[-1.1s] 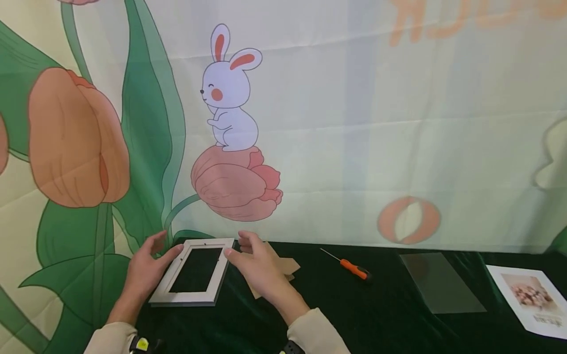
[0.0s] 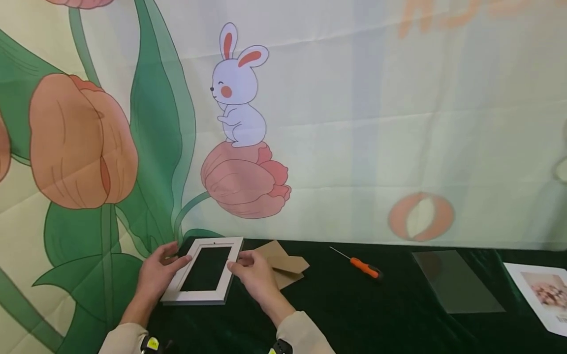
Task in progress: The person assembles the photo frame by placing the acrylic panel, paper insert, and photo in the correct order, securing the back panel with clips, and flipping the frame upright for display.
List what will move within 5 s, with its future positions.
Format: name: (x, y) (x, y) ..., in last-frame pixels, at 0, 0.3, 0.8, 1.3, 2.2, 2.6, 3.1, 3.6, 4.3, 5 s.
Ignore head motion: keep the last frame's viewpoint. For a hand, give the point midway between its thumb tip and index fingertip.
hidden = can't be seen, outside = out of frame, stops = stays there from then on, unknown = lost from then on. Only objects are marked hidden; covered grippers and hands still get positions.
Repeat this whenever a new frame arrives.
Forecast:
white photo frame: (206, 268) (206, 268) (207, 263) (208, 263) (213, 254) (220, 246) (227, 240) (239, 236) (277, 233) (316, 243)
left hand: (191, 244) (188, 250) (191, 255) (191, 258) (197, 246) (203, 237) (209, 231) (220, 229) (253, 227) (286, 236)
right hand: (239, 252) (240, 257) (237, 257) (234, 263) (245, 248) (254, 237) (261, 231) (273, 227) (308, 223) (345, 234)

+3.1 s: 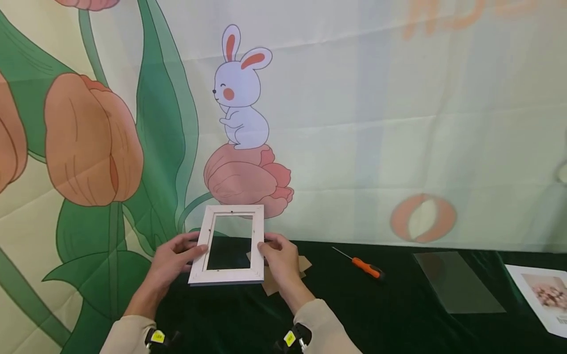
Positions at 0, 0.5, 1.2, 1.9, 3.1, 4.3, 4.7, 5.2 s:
white photo frame: (229, 243) (242, 239) (281, 236) (320, 246) (346, 272) (344, 285) (341, 289) (339, 295)
left hand: (211, 234) (221, 232) (255, 230) (288, 238) (314, 255) (312, 263) (312, 266) (310, 275)
right hand: (263, 234) (275, 229) (311, 225) (348, 236) (374, 260) (371, 267) (367, 273) (365, 281)

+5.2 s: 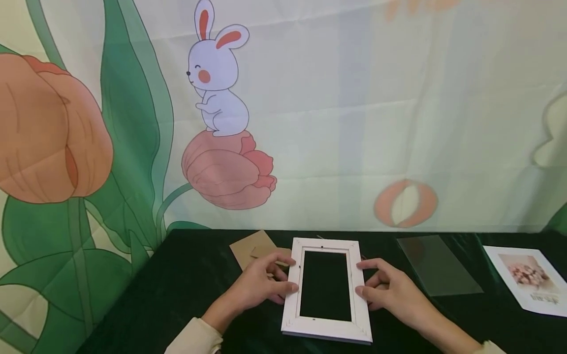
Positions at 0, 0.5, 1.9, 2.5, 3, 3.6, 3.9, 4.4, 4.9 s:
white photo frame: (325, 285) (327, 294) (332, 311) stops
left hand: (296, 267) (296, 275) (300, 290) (302, 291) (301, 292) (298, 289) stops
right hand: (350, 270) (351, 276) (357, 292) (355, 293) (354, 295) (354, 294) stops

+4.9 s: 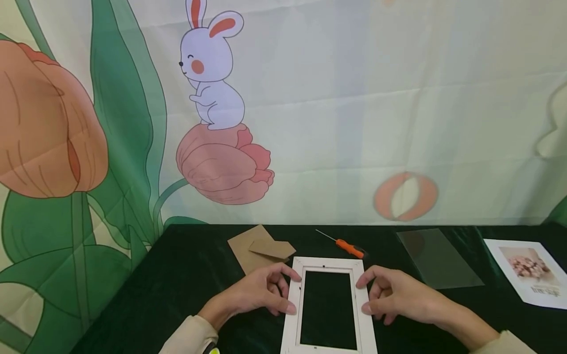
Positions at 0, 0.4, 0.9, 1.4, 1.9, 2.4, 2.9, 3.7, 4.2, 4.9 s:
right hand: (355, 287) (357, 285) (361, 279) (367, 270) (375, 259) (397, 241) (417, 231) (435, 233) (442, 237) (444, 251)

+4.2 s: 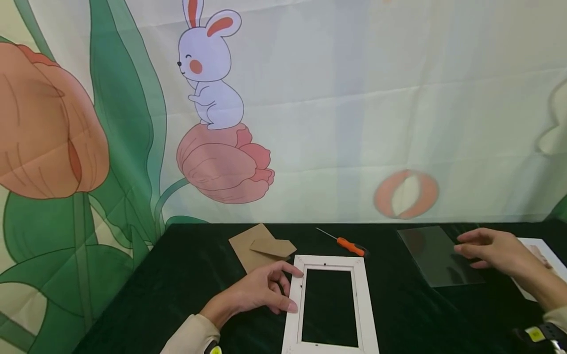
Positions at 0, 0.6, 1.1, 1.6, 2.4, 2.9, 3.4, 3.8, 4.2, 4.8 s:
clear acrylic panel: (439, 255) (439, 255) (440, 255) (441, 255) (445, 248) (430, 230) (400, 236) (375, 241) (356, 252) (340, 268)
right hand: (443, 235) (445, 249) unknown

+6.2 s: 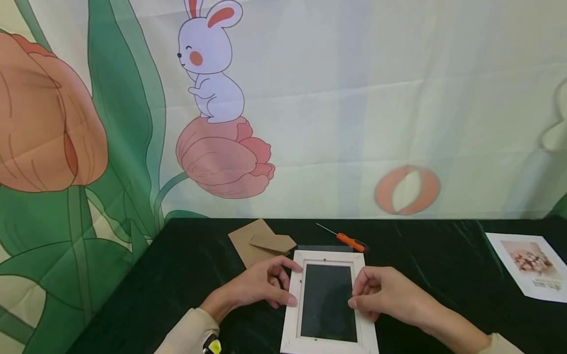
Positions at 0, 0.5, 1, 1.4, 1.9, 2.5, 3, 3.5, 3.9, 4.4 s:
right hand: (347, 290) (350, 294) (349, 292) (349, 292) (349, 289) (347, 286) (347, 283) (347, 283) (349, 273) (337, 250)

